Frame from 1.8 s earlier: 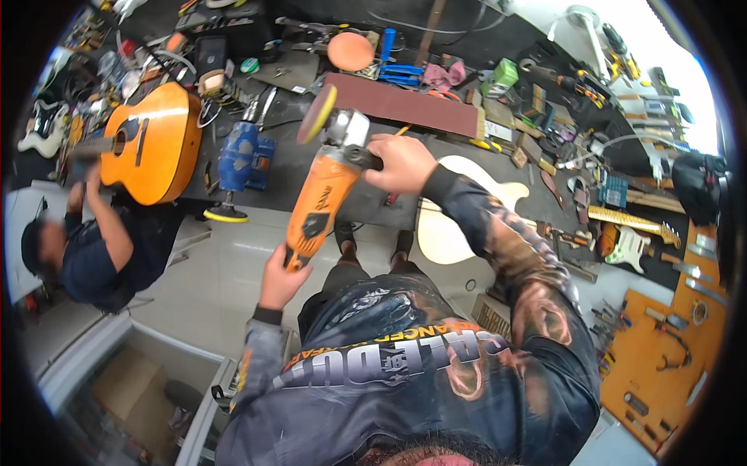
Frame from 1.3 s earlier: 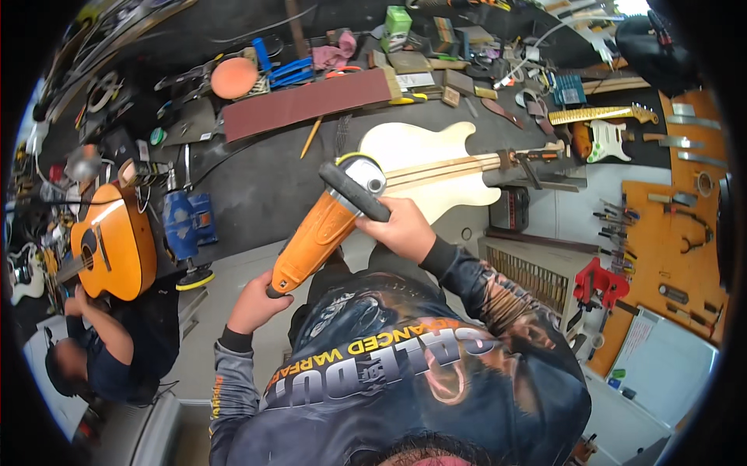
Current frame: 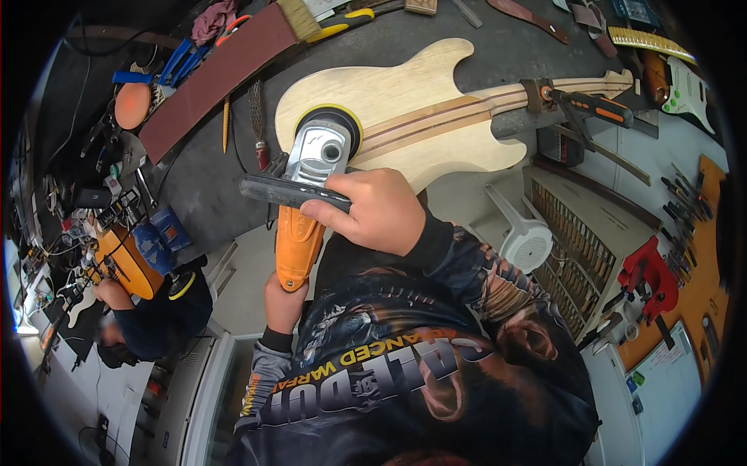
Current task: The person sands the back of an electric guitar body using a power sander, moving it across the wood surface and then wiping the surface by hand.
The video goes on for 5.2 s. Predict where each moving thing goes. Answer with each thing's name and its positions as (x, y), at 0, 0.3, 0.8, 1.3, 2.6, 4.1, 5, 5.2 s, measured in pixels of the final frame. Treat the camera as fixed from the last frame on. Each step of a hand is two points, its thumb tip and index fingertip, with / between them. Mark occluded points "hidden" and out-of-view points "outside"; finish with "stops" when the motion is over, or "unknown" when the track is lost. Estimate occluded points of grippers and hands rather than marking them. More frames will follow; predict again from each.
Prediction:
orange power sander: (305, 203) (331, 185) (370, 167) (376, 157) (375, 145) (399, 112) (400, 110) (413, 105)
left hand: (305, 275)/(299, 266) (317, 264)/(311, 255) (334, 255)/(329, 240) (339, 254)/(334, 238) (345, 247)/(340, 235) (362, 224)/(356, 212) (364, 223)/(359, 211) (370, 221)/(365, 208)
right hand: (307, 211)/(331, 196) (340, 186)/(368, 182) (403, 161)/(418, 162) (413, 143)/(437, 154) (409, 128)/(439, 137) (441, 87)/(471, 106) (444, 82)/(471, 103) (456, 81)/(480, 101)

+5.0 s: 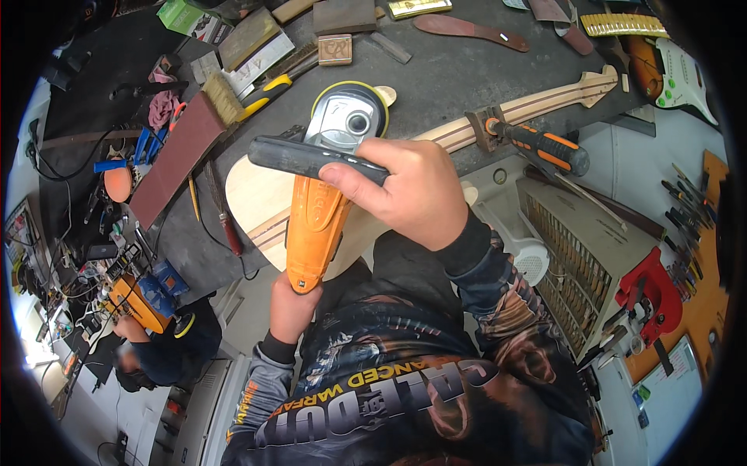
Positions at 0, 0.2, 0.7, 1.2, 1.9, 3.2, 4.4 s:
orange power sander: (324, 181) (336, 172) (334, 166) (335, 165) (305, 209) (327, 218) (338, 220)
left hand: (318, 280)/(315, 268) (323, 277)/(320, 264) (321, 273)/(317, 260) (320, 275)/(317, 260) (310, 295)/(306, 284) (318, 298)/(314, 285) (322, 300)/(319, 289)
right hand: (323, 174)/(375, 175) (338, 168)/(387, 169) (339, 157)/(381, 159) (349, 156)/(367, 143) (298, 212)/(340, 206) (342, 221)/(353, 202) (349, 228)/(376, 221)

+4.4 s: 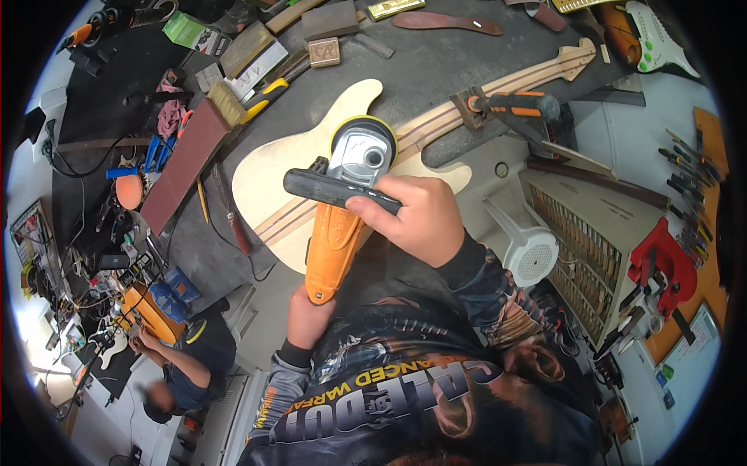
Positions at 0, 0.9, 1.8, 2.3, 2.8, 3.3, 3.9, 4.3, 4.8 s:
orange power sander: (342, 209) (345, 218) (367, 222) (368, 230) (373, 238) (385, 243) (385, 248) (394, 248) (396, 244)
left hand: (331, 294)/(328, 283) (345, 297)/(341, 288) (359, 303)/(354, 292) (359, 310)/(354, 298) (362, 315)/(357, 303) (370, 318)/(365, 305) (368, 322)/(364, 310) (371, 320)/(366, 308) (373, 319)/(369, 307)
right hand: (349, 204)/(376, 199) (359, 215)/(372, 198) (388, 221)/(399, 206) (392, 230)/(401, 214) (393, 244)/(416, 234) (405, 253)/(422, 238) (409, 263)/(424, 246) (422, 265)/(439, 250) (429, 260)/(441, 243)

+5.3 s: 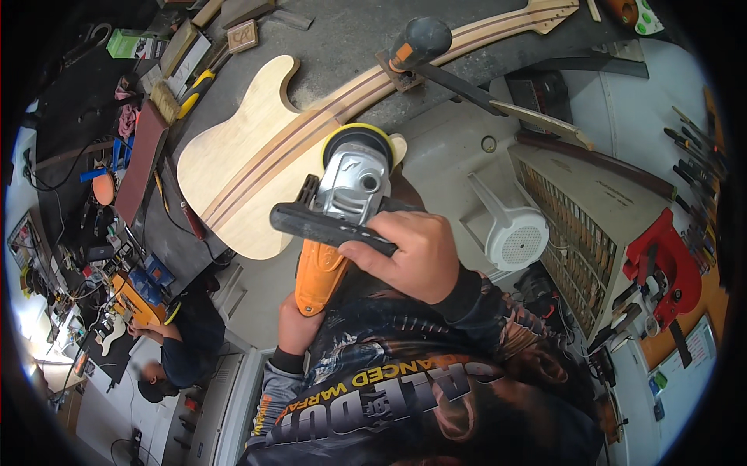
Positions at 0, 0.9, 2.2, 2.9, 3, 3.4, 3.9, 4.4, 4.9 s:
orange power sander: (333, 225) (337, 222) (344, 220) (314, 223) (327, 219) (349, 219) (357, 222) (349, 225) (288, 222)
left hand: (323, 303)/(319, 289) (323, 302)/(319, 288) (326, 299)/(323, 283) (316, 302)/(312, 288) (321, 301)/(317, 286) (329, 298)/(326, 281) (331, 298)/(328, 281) (327, 301)/(325, 285) (306, 302)/(303, 289)
right hand: (348, 245)/(365, 224) (350, 242)/(367, 225) (363, 235)/(382, 222) (324, 234)/(335, 215) (331, 233)/(353, 218) (365, 232)/(386, 218) (374, 236)/(394, 223) (361, 241)/(378, 229) (266, 235)/(304, 220)

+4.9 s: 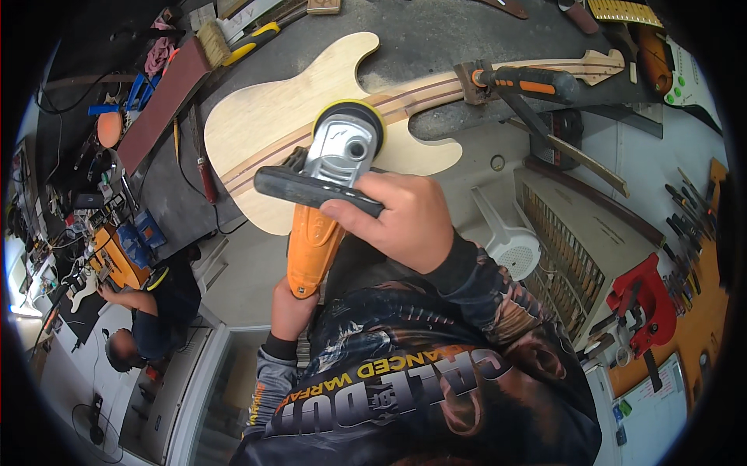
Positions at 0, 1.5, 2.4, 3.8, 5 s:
right hand: (326, 209)/(364, 202) (342, 200)/(377, 191) (349, 210)/(364, 191) (337, 220)/(354, 200) (351, 217)/(367, 199)

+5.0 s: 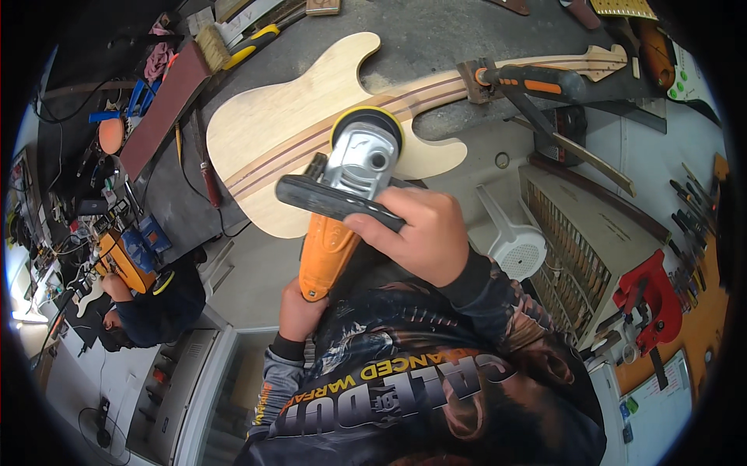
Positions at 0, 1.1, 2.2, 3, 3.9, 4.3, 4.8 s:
orange power sander: (340, 209) (243, 198) (256, 210) (251, 173) (247, 195) (234, 215) (283, 193)
left hand: (325, 290)/(323, 276) (289, 272)/(287, 276) (302, 281)/(301, 283) (294, 259)/(292, 259) (299, 273)/(297, 267) (289, 282)/(289, 282) (307, 275)/(303, 265)
right hand: (356, 220)/(372, 201) (197, 206)/(241, 185) (214, 218)/(256, 198) (207, 166)/(251, 147) (204, 200)/(240, 181) (192, 227)/(228, 207) (255, 200)/(292, 186)

